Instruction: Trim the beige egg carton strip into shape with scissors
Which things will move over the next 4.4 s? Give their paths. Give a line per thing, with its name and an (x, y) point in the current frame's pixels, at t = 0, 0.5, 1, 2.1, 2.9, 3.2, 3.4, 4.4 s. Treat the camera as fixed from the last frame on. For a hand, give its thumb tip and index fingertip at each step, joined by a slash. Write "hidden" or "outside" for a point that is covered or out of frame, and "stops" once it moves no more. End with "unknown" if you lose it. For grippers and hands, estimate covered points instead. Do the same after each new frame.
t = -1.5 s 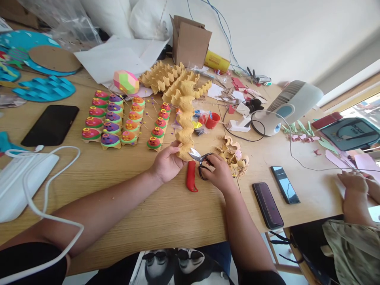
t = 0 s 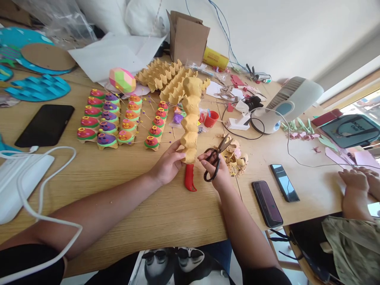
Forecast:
beige egg carton strip: (191, 123) (199, 124) (200, 126) (199, 126) (202, 134) (202, 134) (201, 134) (203, 129)
black-handled scissors: (216, 154) (215, 157) (215, 158) (215, 156) (207, 155) (207, 156) (206, 156) (216, 153)
left hand: (186, 154)/(188, 140) (191, 160)/(193, 144) (194, 161)/(195, 144) (191, 160)/(193, 144) (183, 155)/(192, 147) (182, 153)/(193, 145) (182, 152)/(191, 147) (197, 164)/(199, 146)

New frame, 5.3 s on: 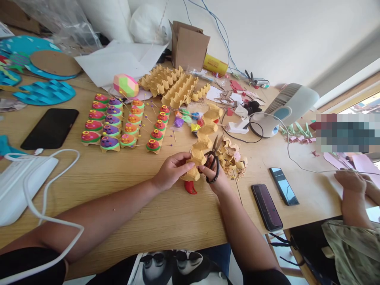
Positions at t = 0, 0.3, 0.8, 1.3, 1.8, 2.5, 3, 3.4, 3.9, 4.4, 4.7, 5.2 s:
beige egg carton strip: (204, 142) (205, 144) (197, 148) (183, 131) (171, 125) (174, 126) (174, 127) (174, 128) (174, 128) (174, 131) stops
black-handled scissors: (214, 156) (218, 157) (218, 158) (206, 160) (197, 166) stops
left hand: (195, 163)/(197, 160) (195, 164)/(197, 164) (199, 165)/(202, 159) (189, 156)/(187, 151) (182, 151)/(176, 144) (183, 152)/(178, 144) (184, 153)/(179, 145) stops
right hand: (199, 165)/(203, 161) (202, 164)/(209, 159) (203, 164)/(208, 161) (199, 164)/(201, 160) (196, 173)/(203, 174) (199, 170)/(201, 172) (196, 169)/(201, 169) (198, 168)/(201, 168) (198, 169)/(202, 169) (198, 169)/(202, 172) (197, 169)/(204, 172) (198, 169)/(206, 173)

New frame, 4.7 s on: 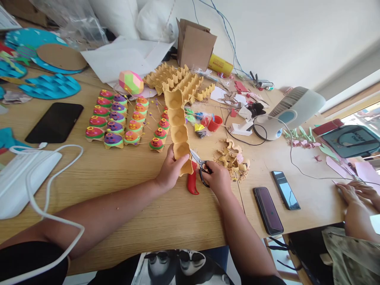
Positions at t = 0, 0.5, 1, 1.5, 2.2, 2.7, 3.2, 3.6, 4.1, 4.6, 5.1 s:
beige egg carton strip: (178, 131) (179, 132) (181, 132) (201, 137) (220, 154) (214, 146) (218, 152) (215, 148) (215, 150) (216, 151) (212, 150)
black-handled scissors: (201, 165) (202, 166) (209, 162) (222, 158) (233, 160) (232, 158) (229, 160) (233, 161) (230, 161) (230, 159) (234, 157)
left hand: (189, 153)/(183, 146) (189, 153)/(184, 146) (190, 154)/(186, 146) (199, 165)/(196, 154) (198, 174)/(203, 160) (197, 169)/(198, 154) (199, 174)/(201, 159) (197, 170)/(199, 156) stops
right hand: (199, 169)/(206, 173) (200, 170)/(208, 174) (202, 163)/(212, 171) (213, 158)/(207, 163) (213, 159)/(222, 159) (216, 156)/(223, 158) (214, 158)/(219, 159) (218, 157)/(224, 159) (216, 158)/(222, 159) (215, 157)/(222, 160) (220, 156)/(224, 157)

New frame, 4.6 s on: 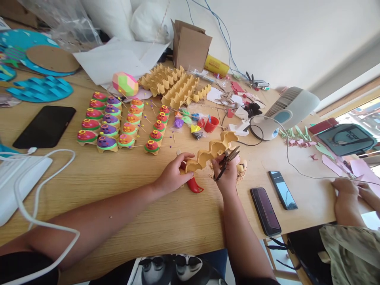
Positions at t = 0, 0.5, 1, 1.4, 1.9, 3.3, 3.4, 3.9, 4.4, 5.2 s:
beige egg carton strip: (212, 153) (208, 152) (209, 155) (209, 154) (209, 156) (217, 191) (207, 197) (198, 174) (192, 168) (188, 170)
black-handled scissors: (226, 161) (230, 158) (230, 158) (229, 158) (231, 160) (215, 160) (213, 163) (215, 161) (214, 162) (202, 164)
left hand: (192, 172)/(194, 158) (193, 173)/(195, 160) (194, 175)/(196, 162) (194, 175)/(196, 162) (195, 175)/(196, 164) (187, 170)/(197, 165) (185, 170)/(198, 164) (187, 162)/(185, 144) (191, 169)/(189, 149) (187, 163)/(189, 148)
right hand: (211, 159)/(218, 161) (215, 158)/(220, 159) (216, 158)/(220, 158) (216, 159)/(219, 158) (215, 160)/(220, 160) (210, 170)/(204, 171) (208, 172)/(204, 171) (207, 168)/(207, 165) (203, 164)/(203, 165) (200, 168)/(203, 165)

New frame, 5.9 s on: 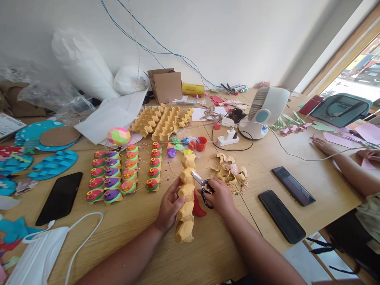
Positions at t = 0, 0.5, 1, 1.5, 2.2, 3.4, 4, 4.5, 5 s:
black-handled scissors: (203, 186) (200, 192) (196, 189) (196, 189) (197, 188) (198, 191) (200, 191) (212, 179) (202, 177)
right hand: (199, 187)/(208, 192) (194, 193)/(202, 196) (193, 195)/(196, 192) (196, 195)/(197, 193) (199, 194)/(199, 194) (195, 195)/(202, 198) (195, 194)/(205, 199) (205, 178)/(205, 187) (194, 179)/(200, 185)

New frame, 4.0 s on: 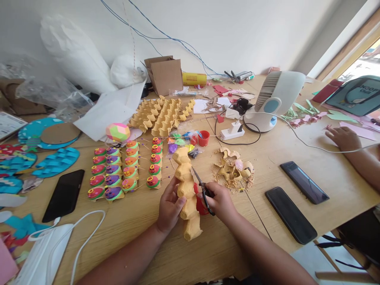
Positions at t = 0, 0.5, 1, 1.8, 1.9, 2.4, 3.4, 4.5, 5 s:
beige egg carton strip: (187, 195) (185, 192) (184, 191) (181, 191) (180, 191) (181, 191) stops
black-handled scissors: (202, 188) (215, 177) (205, 175) (196, 180) (196, 180) (197, 179) stops
left hand: (185, 195)/(181, 174) (183, 192)/(180, 174) (182, 191)/(177, 173) (175, 189)/(173, 170) (174, 189)/(174, 171) (176, 189)/(177, 172) (177, 190)/(178, 172) (181, 195)/(176, 174) (180, 197)/(176, 177)
right hand: (197, 192)/(209, 198) (207, 177)/(208, 186) (197, 177)/(203, 182) (197, 184)/(201, 183) (197, 183)/(201, 183) (198, 181)/(202, 181) stops

